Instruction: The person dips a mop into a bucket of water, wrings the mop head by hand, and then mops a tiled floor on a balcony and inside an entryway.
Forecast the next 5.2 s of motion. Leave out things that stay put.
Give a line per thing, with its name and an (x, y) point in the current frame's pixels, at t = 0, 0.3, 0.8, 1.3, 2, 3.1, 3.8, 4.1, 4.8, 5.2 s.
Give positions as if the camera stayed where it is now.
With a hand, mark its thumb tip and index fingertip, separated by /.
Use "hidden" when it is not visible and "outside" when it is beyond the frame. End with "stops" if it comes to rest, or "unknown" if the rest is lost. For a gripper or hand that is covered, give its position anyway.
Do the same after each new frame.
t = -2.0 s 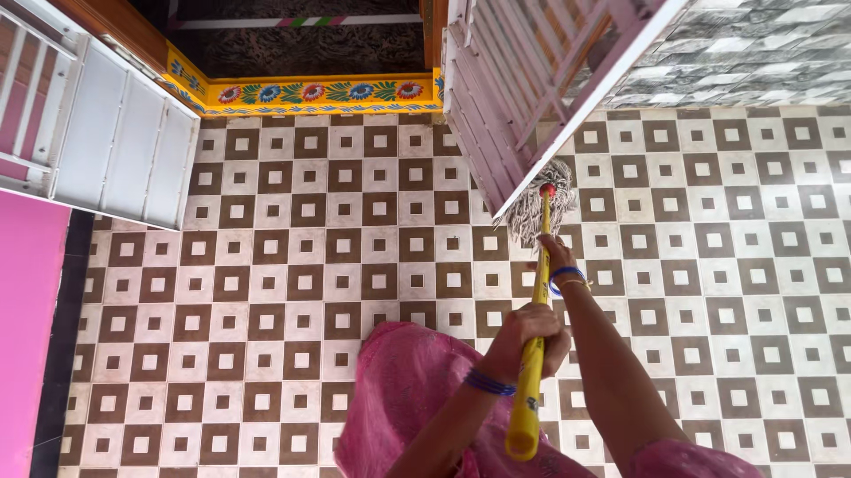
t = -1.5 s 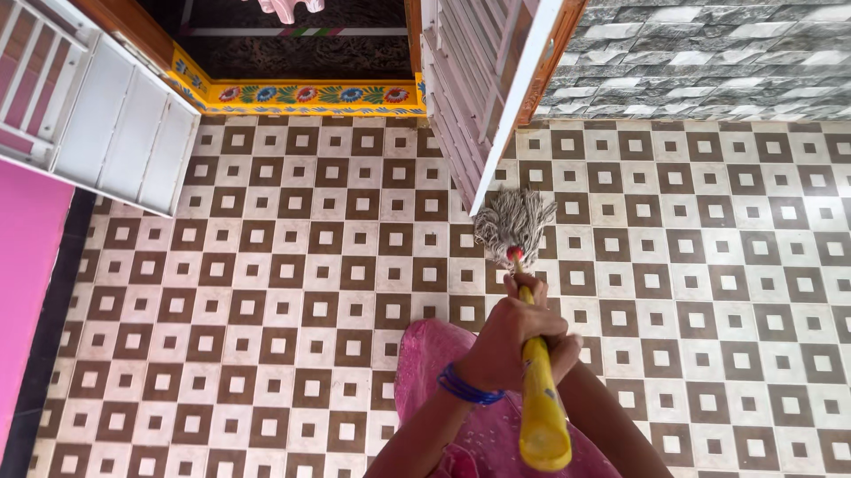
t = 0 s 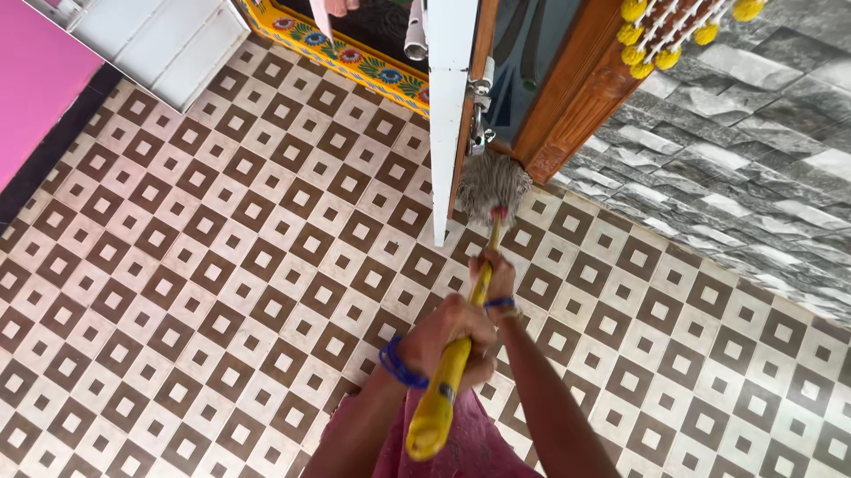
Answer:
string mop with yellow handle: (483, 279) (484, 313) (484, 273) (356, 314) outside outside outside outside outside outside
left hand: (483, 358)/(456, 353) (479, 408)/(448, 396) (463, 353)/(444, 340) (263, 367)/(241, 365) outside outside outside outside outside outside
right hand: (476, 255)/(479, 260) (478, 284)/(477, 295) (482, 250)/(492, 241) (392, 290)/(400, 291) (278, 434)/(297, 438) (67, 429)/(66, 441) (6, 460)/(24, 456) outside outside outside

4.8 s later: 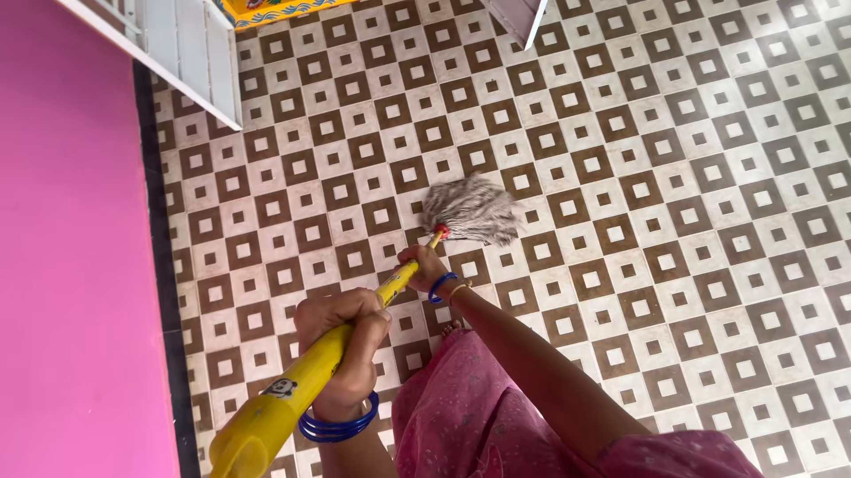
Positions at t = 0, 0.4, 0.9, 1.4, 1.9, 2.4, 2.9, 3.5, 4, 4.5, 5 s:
string mop with yellow handle: (404, 275) (457, 404) outside outside outside outside outside outside outside outside outside
left hand: (379, 317)/(373, 342) outside outside outside outside outside outside outside outside outside outside
right hand: (399, 270)/(405, 264) (454, 366)/(456, 355) (572, 474)/(583, 467) (441, 451)/(451, 458) outside/(338, 475) (432, 476)/(433, 461) outside outside outside outside outside

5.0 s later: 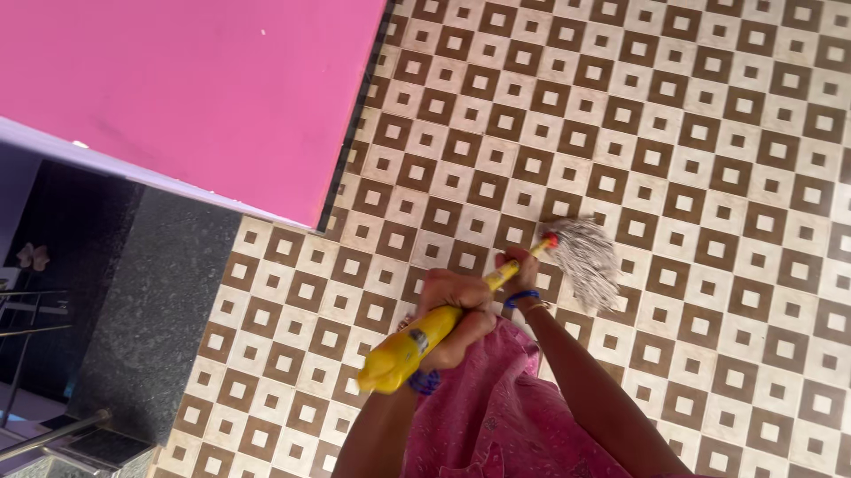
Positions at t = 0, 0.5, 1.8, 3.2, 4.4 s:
string mop with yellow handle: (500, 276) (281, 238) outside (224, 314) (382, 422)
left hand: (486, 312)/(469, 317) (198, 264)/(190, 288) outside (93, 391)/(97, 404) outside
right hand: (500, 255)/(510, 265) (309, 235)/(323, 236) (329, 23)/(336, 32) (279, 303)/(287, 294) (420, 362)/(430, 374)

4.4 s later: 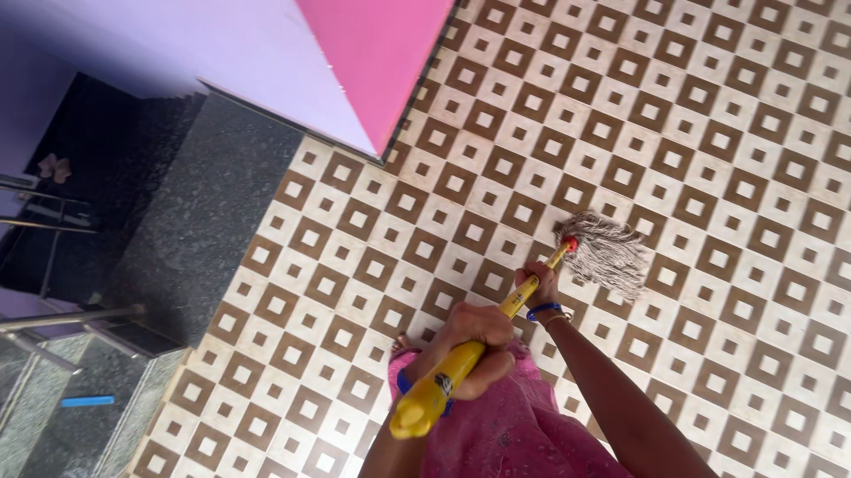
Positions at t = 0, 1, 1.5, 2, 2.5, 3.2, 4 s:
string mop with yellow handle: (524, 289) (494, 158) (737, 214) (653, 267) (330, 295) (285, 411) (172, 358)
left hand: (508, 347)/(500, 337) (503, 179)/(483, 193) (744, 209)/(753, 199) (668, 261)/(670, 237) (277, 386)/(238, 394) outside outside/(1, 433)
right hand: (521, 271)/(531, 282) (478, 168)/(489, 167) (709, 222)/(716, 228) (635, 270)/(637, 280) (352, 274)/(355, 278) (331, 364)/(337, 358) (246, 325)/(259, 320)

